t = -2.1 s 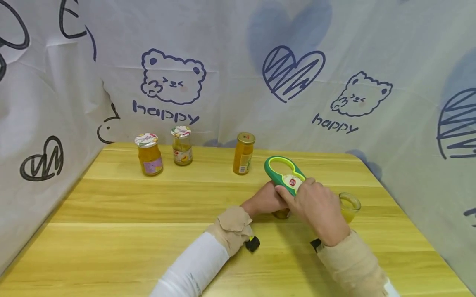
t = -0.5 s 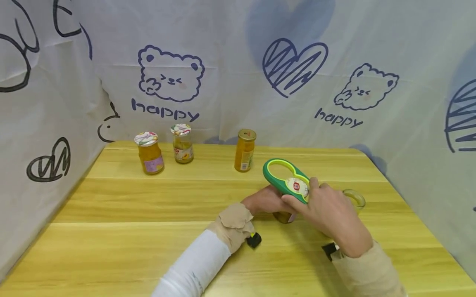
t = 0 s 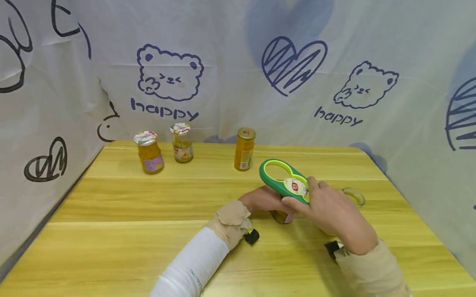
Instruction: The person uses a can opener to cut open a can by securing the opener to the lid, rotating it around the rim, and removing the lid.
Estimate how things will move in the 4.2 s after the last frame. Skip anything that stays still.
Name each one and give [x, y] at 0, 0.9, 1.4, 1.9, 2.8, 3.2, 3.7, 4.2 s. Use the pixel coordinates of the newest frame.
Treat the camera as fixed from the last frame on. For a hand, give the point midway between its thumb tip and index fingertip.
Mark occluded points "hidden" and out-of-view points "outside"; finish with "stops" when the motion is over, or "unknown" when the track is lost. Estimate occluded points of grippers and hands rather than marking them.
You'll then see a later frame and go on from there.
green and yellow jar opener: [289, 182] [289, 190] [289, 192] [291, 197] [296, 206] [297, 209] [300, 206] [316, 185]
glass jar of brown fruit: [284, 210] [286, 218] [286, 219] [287, 223] [292, 231] [293, 233] [295, 231] [300, 221]
white lid with red logo: [295, 186] [296, 194] [296, 196] [298, 200] [303, 209] [305, 210] [308, 208] [319, 189]
left hand: [297, 202] [296, 214] [295, 217] [296, 221] [303, 224] [304, 225] [309, 221] [307, 227]
right hand: [292, 187] [292, 194] [292, 197] [294, 205] [301, 208] [303, 210] [306, 207] [313, 194]

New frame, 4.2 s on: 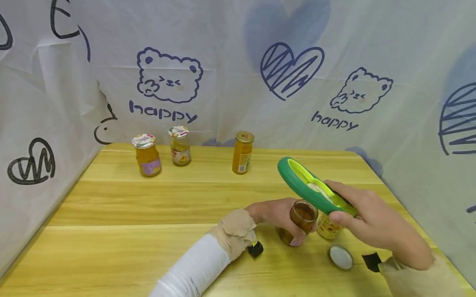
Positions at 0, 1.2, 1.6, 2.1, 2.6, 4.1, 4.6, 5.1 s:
green and yellow jar opener: [315, 187] [319, 165] [326, 164] [323, 164] [324, 163] [319, 164] [314, 164] [314, 165]
glass jar of brown fruit: [298, 224] [299, 218] [304, 215] [303, 215] [303, 213] [314, 214] stops
white lid with red logo: [318, 191] [317, 168] [323, 167] [321, 165] [322, 163] [314, 163] [310, 166] [310, 167]
left hand: [306, 229] [308, 218] [313, 216] [313, 215] [307, 207] [309, 162] stops
right hand: [312, 196] [313, 170] [320, 168] [316, 165] [319, 164] [315, 165] [312, 173] [311, 174]

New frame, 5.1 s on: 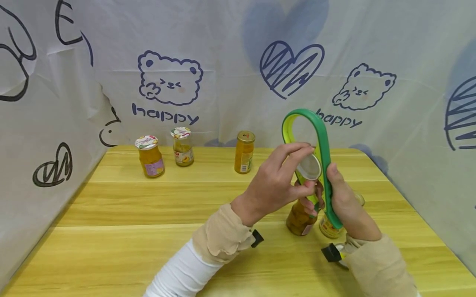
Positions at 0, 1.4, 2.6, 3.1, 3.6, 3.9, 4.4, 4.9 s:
green and yellow jar opener: [313, 163] [327, 158] [361, 148] [368, 148] [372, 148] [371, 148] [366, 148] [363, 149]
white lid with red logo: [309, 166] [312, 168] [336, 249] [324, 254] [322, 264] [324, 266] stops
left hand: [306, 161] [311, 165] [337, 247] [324, 257] [319, 265] [320, 265] [326, 262] [326, 262]
right hand: [310, 173] [322, 162] [348, 151] [355, 152] [356, 153] [356, 152] [352, 153] [351, 153]

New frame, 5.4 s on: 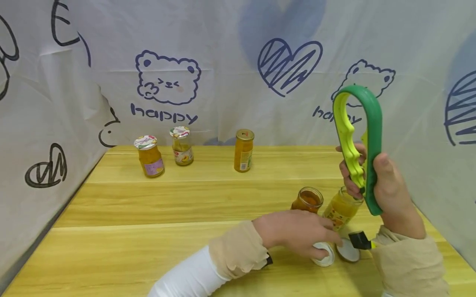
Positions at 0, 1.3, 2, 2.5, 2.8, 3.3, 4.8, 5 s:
green and yellow jar opener: [358, 148] [357, 145] [358, 145] [356, 149] [355, 149] [352, 150] [338, 155] [336, 156]
slim orange jar with gold lid: [243, 150] [243, 150] [243, 150] [243, 150] [243, 150] [244, 151] [246, 172] [246, 177]
left hand: [329, 247] [253, 146] [235, 141] [242, 141] [246, 140] [248, 144] [254, 164] [255, 167]
right hand: [347, 152] [346, 148] [348, 147] [347, 149] [345, 149] [343, 150] [329, 158] [327, 159]

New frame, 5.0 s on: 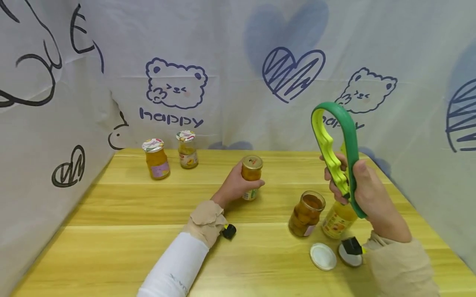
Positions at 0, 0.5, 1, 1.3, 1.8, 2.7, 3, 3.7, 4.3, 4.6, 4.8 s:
green and yellow jar opener: [338, 158] [329, 163] [313, 168] [299, 166] [277, 177] [262, 181] [262, 182] [262, 185] stops
slim orange jar with gold lid: [251, 177] [253, 183] [258, 190] [259, 193] [261, 199] [264, 205] [264, 207] [263, 210] [261, 213] stops
left hand: [258, 171] [261, 177] [267, 187] [268, 191] [272, 196] [273, 205] [274, 206] [273, 209] [272, 213] stops
right hand: [329, 161] [321, 167] [309, 178] [297, 174] [280, 191] [268, 191] [269, 193] [269, 196] [268, 198] stops

